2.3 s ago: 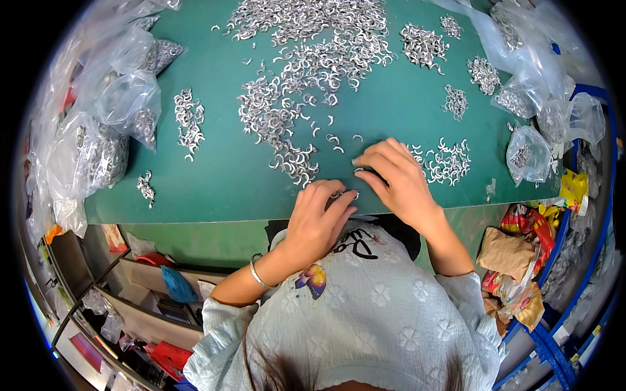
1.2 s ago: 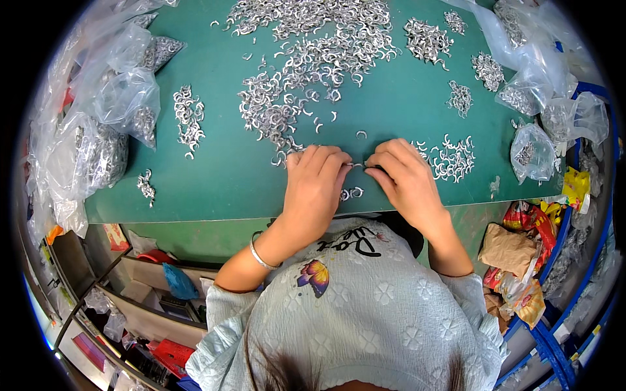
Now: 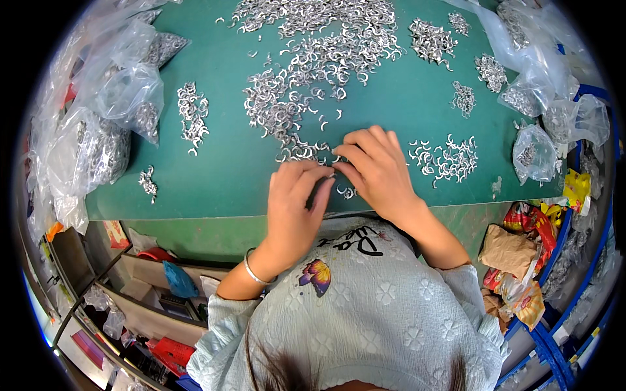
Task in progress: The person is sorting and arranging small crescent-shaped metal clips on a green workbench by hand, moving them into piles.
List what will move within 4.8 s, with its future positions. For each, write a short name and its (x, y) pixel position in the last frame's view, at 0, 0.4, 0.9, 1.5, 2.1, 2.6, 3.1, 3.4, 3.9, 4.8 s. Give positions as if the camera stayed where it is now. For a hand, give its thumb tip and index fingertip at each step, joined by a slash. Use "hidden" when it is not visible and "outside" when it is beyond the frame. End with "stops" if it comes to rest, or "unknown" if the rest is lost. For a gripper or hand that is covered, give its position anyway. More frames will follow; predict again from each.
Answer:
left hand: (326, 180)/(328, 169) (330, 185)/(334, 174) (333, 184)/(338, 173) (336, 180)/(340, 170) (340, 177)/(343, 166) (342, 174)/(349, 161) (372, 164)/(378, 154) (382, 154)/(385, 146) (378, 154)/(382, 145) (345, 181)/(355, 172)
right hand: (343, 164)/(342, 152) (371, 158)/(374, 153) (362, 167)/(359, 157) (388, 157)/(388, 148) (405, 160)/(408, 154) (404, 154)/(409, 142) (410, 156)/(419, 146) (411, 152)/(416, 147) (434, 143)/(435, 140) (416, 179)/(421, 172)

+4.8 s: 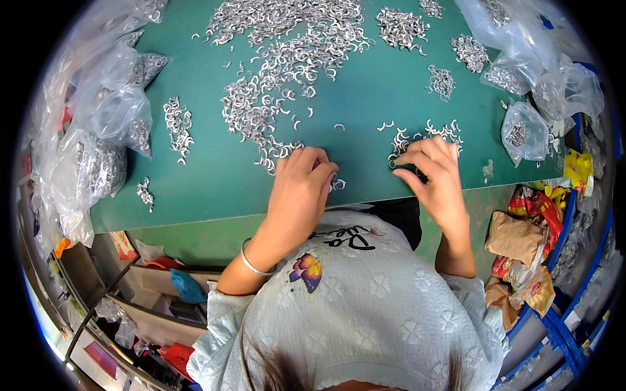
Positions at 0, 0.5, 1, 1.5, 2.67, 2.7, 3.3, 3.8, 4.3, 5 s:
large pile of crescent metal clips: (289, 59) (289, 59) (289, 59) (289, 59) (289, 59) (289, 59) (273, 17) (275, 18) (291, 21) (301, 21)
small handful of crescent metal clips: (337, 185) (337, 185) (334, 182) (325, 228) (184, 103) (183, 101) hidden hidden hidden hidden
left hand: (326, 176)/(334, 166) (325, 166)/(347, 147) (324, 217)/(342, 214) (326, 197)/(342, 197) (216, 116)/(201, 94) (214, 114)/(199, 93) (303, 92)/(280, 57) (300, 112)/(274, 60) (288, 104)/(299, 84) (274, 116)/(275, 88)
right hand: (399, 169)/(402, 161) (438, 107)/(442, 104) (354, 187)/(335, 165) (336, 236)/(314, 221) (272, 165)/(248, 150) (271, 156)/(248, 140) (286, 52)/(289, 22) (305, 106)/(308, 61) (302, 113)/(299, 91) (293, 114)/(285, 97)

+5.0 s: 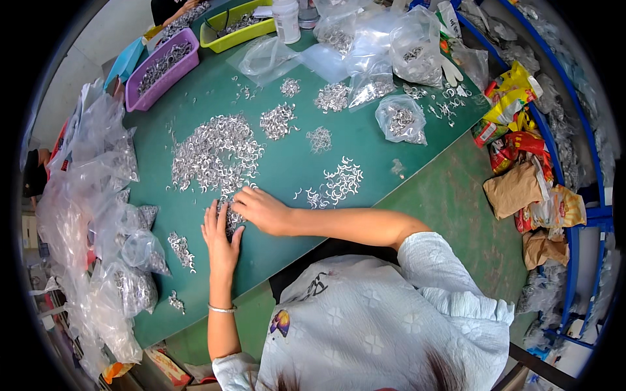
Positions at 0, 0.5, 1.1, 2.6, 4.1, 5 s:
large pile of crescent metal clips: (217, 159) (206, 171) (205, 174) stops
left hand: (236, 224)/(227, 206) (225, 206)/(218, 195) (241, 236)/(235, 215) (257, 224)/(256, 216) (247, 212)/(247, 206) (249, 215)/(249, 208)
right hand: (248, 217)/(236, 209) (236, 183)/(228, 183) (278, 252)/(257, 231) (266, 212)/(260, 212) (236, 149)/(237, 142) (252, 199)/(248, 194)

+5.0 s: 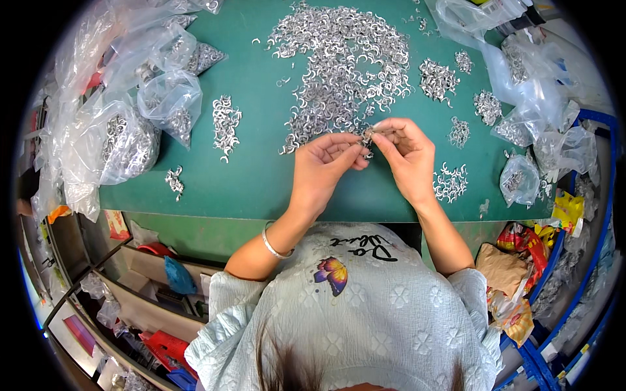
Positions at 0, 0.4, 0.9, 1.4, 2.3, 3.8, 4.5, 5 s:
tangled metal clips: (369, 135) (362, 155) (362, 151) (377, 154) (450, 87) hidden hidden hidden
left hand: (357, 146)/(359, 137) (356, 154)/(358, 144) (362, 163)/(363, 142) (281, 146)/(284, 134) (261, 146)/(260, 125) (189, 177)/(180, 163) (181, 112)/(176, 96) (320, 147)/(329, 114)
right hand: (374, 134)/(373, 124) (365, 156)/(357, 140) (365, 157)/(363, 145) (377, 158)/(373, 147) (448, 90)/(450, 84) (379, 154)/(376, 141) (331, 176)/(327, 141) (340, 173)/(330, 137)

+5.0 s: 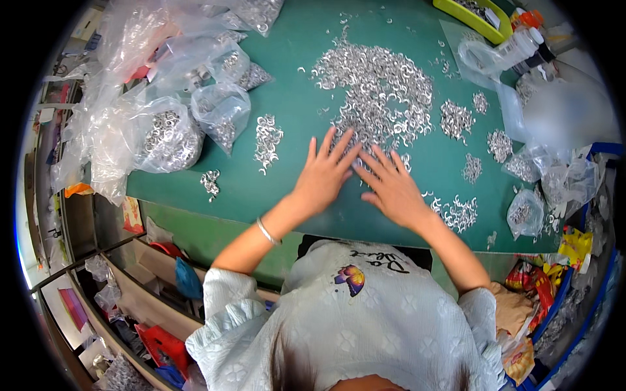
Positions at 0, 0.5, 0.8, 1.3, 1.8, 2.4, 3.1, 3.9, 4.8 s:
batch of crescent metal clips: hidden hidden (368, 164) (367, 172) (363, 184) (364, 182) (356, 183) (370, 182) (350, 178)
small metal clip: hidden hidden hidden hidden hidden (389, 160) (389, 180) hidden (531, 216)
left hand: (347, 173)/(358, 144) (350, 112)/(362, 96) (340, 161)/(352, 143) (349, 197)/(359, 174) (346, 206)/(354, 190) (348, 200)/(356, 180) (325, 170)/(328, 156) (361, 197)/(368, 167) (344, 185)/(351, 171)
right hand: (362, 198)/(357, 165) (365, 137)/(360, 117) (369, 194)/(366, 163) (382, 199)/(389, 163) (388, 207)/(388, 188) (392, 161)/(392, 160) (397, 187)/(392, 176) (404, 198)/(398, 167) (534, 217)/(536, 214)

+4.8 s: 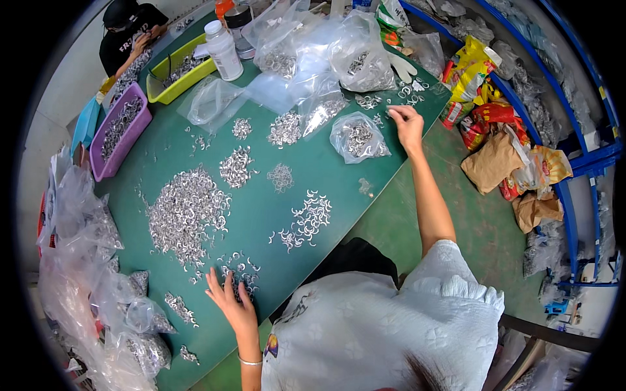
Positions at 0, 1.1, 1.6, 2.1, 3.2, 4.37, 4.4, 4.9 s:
batch of crescent metal clips: (239, 276) (236, 273) (231, 279) (224, 280) (227, 286) stops
crescent metal clip: hidden (259, 270) (259, 270) (260, 267) (254, 289) hidden hidden hidden
left hand: (238, 285)/(231, 274) (254, 282)/(241, 266) (261, 298)/(253, 284) (252, 271)/(243, 264) (258, 284)/(265, 273) (252, 307)/(242, 297) (248, 306)/(237, 296) (234, 298)/(224, 288)
right hand: (391, 110)/(390, 106) (268, 255)/(256, 247) (274, 260)/(263, 253) (273, 260)/(268, 255) (267, 279)/(260, 276) (261, 283)/(237, 277) (261, 282)/(237, 274) (243, 278)/(221, 266)

